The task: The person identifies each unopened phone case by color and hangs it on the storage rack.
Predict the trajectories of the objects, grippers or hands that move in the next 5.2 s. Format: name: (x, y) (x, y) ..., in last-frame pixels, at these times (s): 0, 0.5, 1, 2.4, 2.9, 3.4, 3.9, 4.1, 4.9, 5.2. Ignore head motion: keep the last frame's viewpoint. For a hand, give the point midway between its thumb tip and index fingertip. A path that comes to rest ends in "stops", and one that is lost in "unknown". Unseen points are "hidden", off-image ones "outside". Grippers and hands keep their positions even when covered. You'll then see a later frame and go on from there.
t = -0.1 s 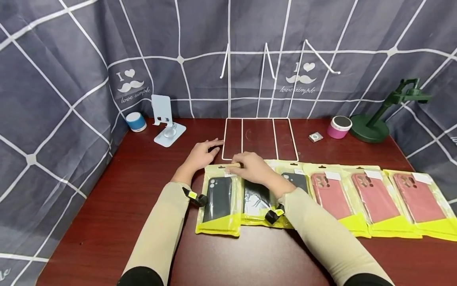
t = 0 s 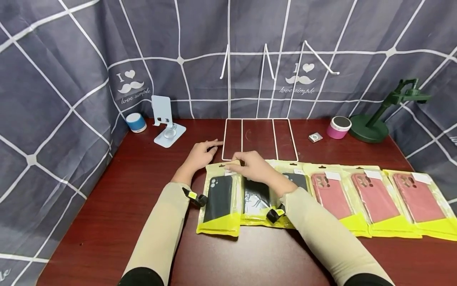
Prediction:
black phone case in yellow pouch: (220, 198) (234, 167) (228, 119) (227, 109) (221, 105) (226, 100) (228, 97) (229, 95) (230, 92) (227, 90)
left hand: (223, 144) (230, 150) stops
right hand: (233, 169) (245, 141) (244, 82) (243, 83) (227, 114) (236, 113) (239, 110) (240, 108) (243, 106) (254, 99)

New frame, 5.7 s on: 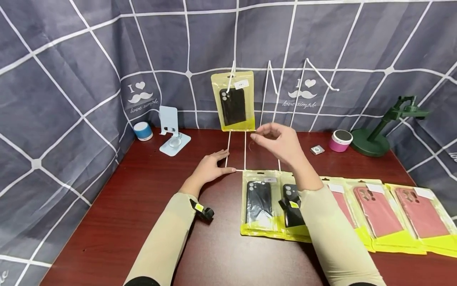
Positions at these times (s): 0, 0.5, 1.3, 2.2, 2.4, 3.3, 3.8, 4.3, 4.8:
black phone case in yellow pouch: (260, 203) (260, 203) (259, 204) (258, 201) (258, 198) (258, 192) stops
right hand: (257, 136) (267, 169) (271, 177) (274, 176) (273, 172) (273, 166) stops

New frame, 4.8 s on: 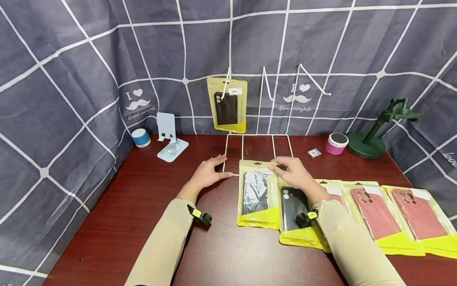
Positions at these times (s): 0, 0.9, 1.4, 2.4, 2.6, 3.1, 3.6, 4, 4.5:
black phone case in yellow pouch: (257, 194) (255, 186) (228, 144) (223, 132) (225, 132) (225, 128) (222, 127) (223, 124) (219, 126)
right hand: (271, 168) (270, 158) (243, 116) (239, 102) (240, 101) (240, 104) (240, 106) (233, 112) (227, 134)

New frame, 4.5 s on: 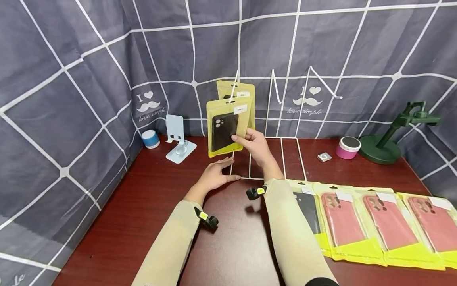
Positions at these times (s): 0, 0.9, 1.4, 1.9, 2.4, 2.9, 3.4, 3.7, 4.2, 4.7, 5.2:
black phone case in yellow pouch: (227, 129) (233, 116) stops
right hand: (235, 136) (244, 137) (244, 137) (243, 143) (238, 157) (239, 190) (298, 182) (310, 177) (311, 185) stops

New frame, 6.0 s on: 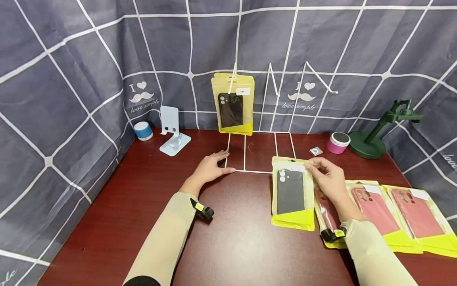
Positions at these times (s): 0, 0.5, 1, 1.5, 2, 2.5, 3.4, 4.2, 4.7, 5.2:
black phone case in yellow pouch: (292, 193) (274, 167) (220, 136) (224, 126) (227, 124) (225, 118) (233, 111) stops
right hand: (309, 166) (298, 145) (244, 103) (249, 98) (250, 99) (235, 115) (245, 115) (260, 108) (265, 118) (304, 144)

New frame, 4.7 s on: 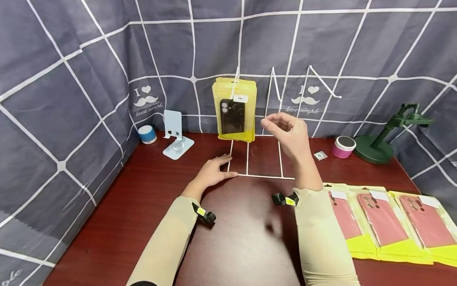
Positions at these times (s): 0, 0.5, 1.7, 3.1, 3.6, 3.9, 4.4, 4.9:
pink phone case in yellow pouch: (346, 218) (346, 218) (340, 219) (333, 207) (331, 199) (325, 190) (301, 167) (290, 139)
right hand: (266, 122) (307, 148) (344, 190) (345, 187) (347, 178) (347, 167) (331, 139) (320, 110)

